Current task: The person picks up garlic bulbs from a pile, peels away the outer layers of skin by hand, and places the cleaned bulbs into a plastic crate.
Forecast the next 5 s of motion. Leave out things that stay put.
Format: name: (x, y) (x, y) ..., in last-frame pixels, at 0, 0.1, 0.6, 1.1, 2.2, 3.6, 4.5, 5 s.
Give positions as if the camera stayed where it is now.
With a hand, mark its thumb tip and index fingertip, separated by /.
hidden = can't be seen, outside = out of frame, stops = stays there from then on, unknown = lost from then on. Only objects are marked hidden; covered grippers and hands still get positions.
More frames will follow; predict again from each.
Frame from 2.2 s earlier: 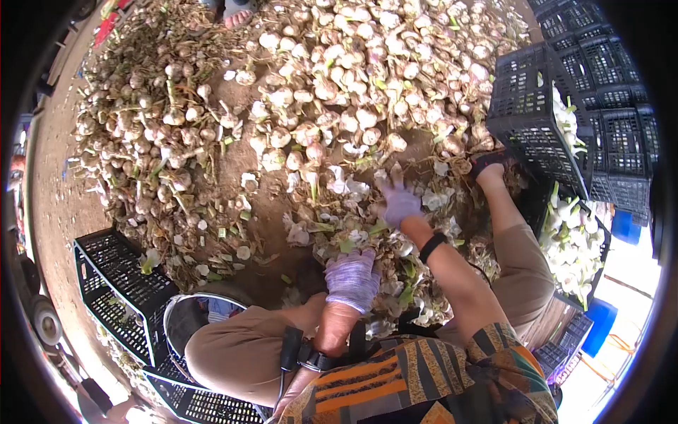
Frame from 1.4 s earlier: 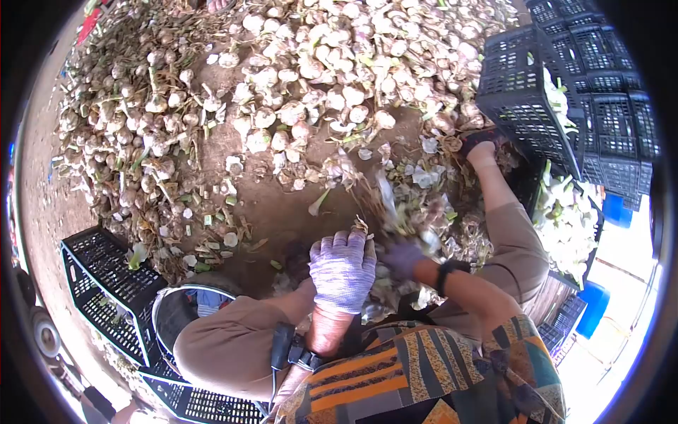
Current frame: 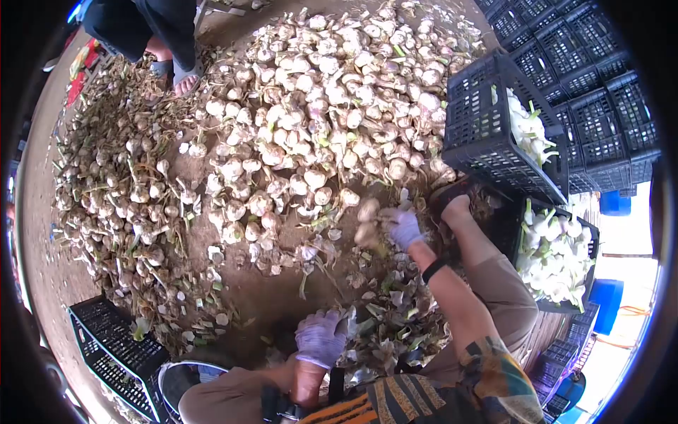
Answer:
garlic bulb: (369, 211) (369, 226) (345, 339) (356, 340) (352, 361) (371, 335) (379, 346) (378, 332)
garlic bulb: (367, 235) (361, 257) hidden hidden hidden hidden hidden hidden
left hand: (345, 324)/(337, 315) (346, 324)/(336, 314) (374, 356)/(343, 318) (373, 355)/(361, 344) (332, 355)/(359, 347) (342, 361)/(328, 348) (353, 354)/(360, 337) (356, 337)/(358, 331)
right hand: (384, 223)/(380, 213) (384, 236)/(381, 225) (404, 318)/(397, 277) (373, 334)/(365, 316) (375, 343)/(369, 333) (393, 311)/(386, 301) (404, 351)/(398, 333) (403, 337)/(399, 320)

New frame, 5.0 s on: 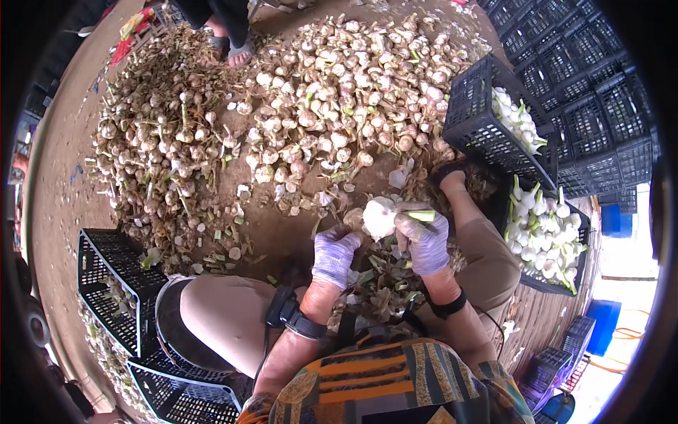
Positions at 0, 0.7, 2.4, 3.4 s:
garlic bulb: hidden (366, 241) (352, 230) (364, 253)
left hand: (362, 229)/(364, 228) (363, 241)/(365, 240) (367, 242)/(354, 209) (343, 223)/(365, 225)
right hand: (401, 220)/(397, 209) (413, 211)/(407, 218) (367, 228)/(356, 228) (387, 246)/(388, 214)

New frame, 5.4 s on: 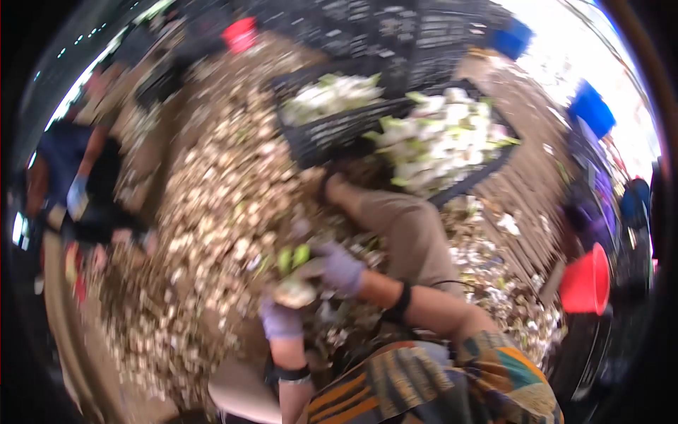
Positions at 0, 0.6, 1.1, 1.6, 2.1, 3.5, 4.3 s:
garlic bulb: (293, 291) (288, 273) (288, 266) (373, 174) (376, 138) hidden hidden
left hand: (263, 285)/(273, 270) (318, 325)/(313, 312) (296, 283)/(286, 288) (297, 312)/(293, 308) (307, 317)/(301, 312) (267, 300)/(251, 298) (242, 313)/(252, 309)
right hand: (304, 278)/(296, 268) (293, 251)/(291, 253) (306, 247)/(304, 252) (395, 168)/(395, 167) (376, 134)/(371, 126) (257, 292)/(253, 286) (260, 302)/(255, 300)

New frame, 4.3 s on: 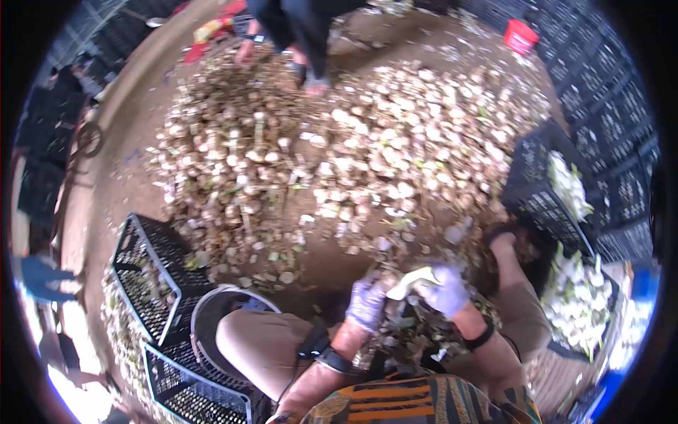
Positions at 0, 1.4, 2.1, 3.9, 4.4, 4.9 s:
garlic bulb: (396, 289) (394, 283) (375, 274) (395, 325) (402, 323) (408, 323)
garlic bulb: hidden hidden (373, 220) (385, 322) (405, 285) (412, 285)
left hand: (395, 277)/(399, 278) (390, 268)/(391, 259) (386, 261)/(370, 244) (409, 315)/(407, 285) (414, 305)/(411, 274) (420, 307)/(414, 275)
right hand: (416, 283)/(413, 276) (419, 263)/(413, 263) (393, 214)/(392, 208) (305, 351)/(290, 341) (434, 297)/(430, 289) (438, 296)/(444, 280)

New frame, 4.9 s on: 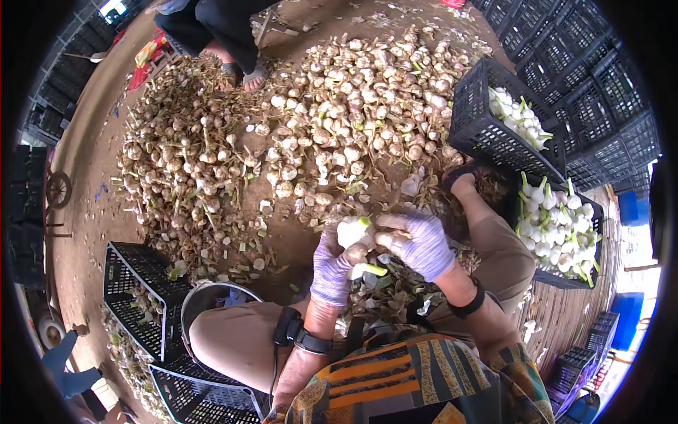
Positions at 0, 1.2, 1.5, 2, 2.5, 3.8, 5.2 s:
garlic bulb: (358, 270) (359, 263) (357, 264) (363, 264) (354, 285) (368, 287) (368, 255)
garlic bulb: (353, 232) (371, 247) (364, 243) (369, 241) (371, 260) (400, 219) (405, 213)
left hand: (362, 250)/(355, 223) (378, 260)/(362, 231) (378, 258)/(361, 230) (384, 258)/(366, 228) (354, 269)/(373, 249) (381, 277)/(382, 264) (363, 255)/(359, 249)
right hand: (383, 239)/(386, 221) (384, 229)/(379, 225) (389, 241)/(379, 223) (391, 245)/(386, 230) (422, 249)/(406, 240) (417, 214)/(413, 210) (423, 208)/(414, 204)

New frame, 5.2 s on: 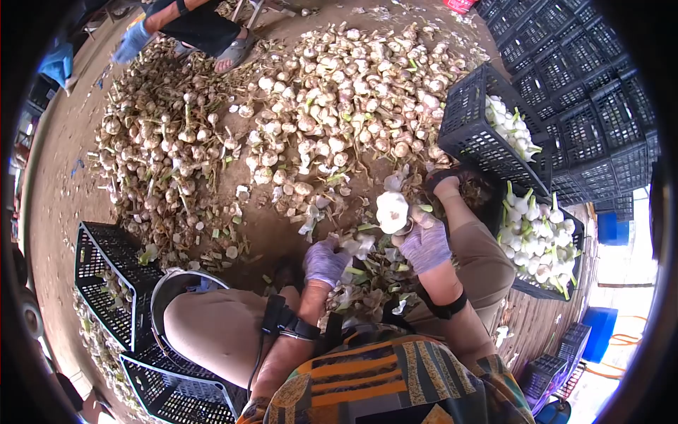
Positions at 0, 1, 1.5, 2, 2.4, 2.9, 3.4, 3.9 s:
garlic bulb: (347, 251) (368, 270) (370, 257) (367, 247) (543, 230) hidden hidden hidden
garlic bulb: (392, 212) (391, 242) (397, 231) (381, 272) (544, 239) hidden hidden hidden
garlic bulb: hidden hidden hidden hidden hidden hidden (299, 205) (339, 231)
left hand: (343, 251)/(339, 245) (388, 250)/(389, 244) (385, 247)/(380, 239) (351, 224)/(359, 219) (362, 234)/(361, 230) (339, 234)/(339, 229) (320, 224)/(301, 205) (341, 243)/(336, 220)
right hand: (411, 208)/(402, 203) (412, 232)/(406, 236) (421, 227)/(405, 224) (395, 259)/(393, 247) (539, 252)/(539, 245) (369, 191)/(361, 179) (321, 196)/(315, 193) (354, 214)/(347, 217)

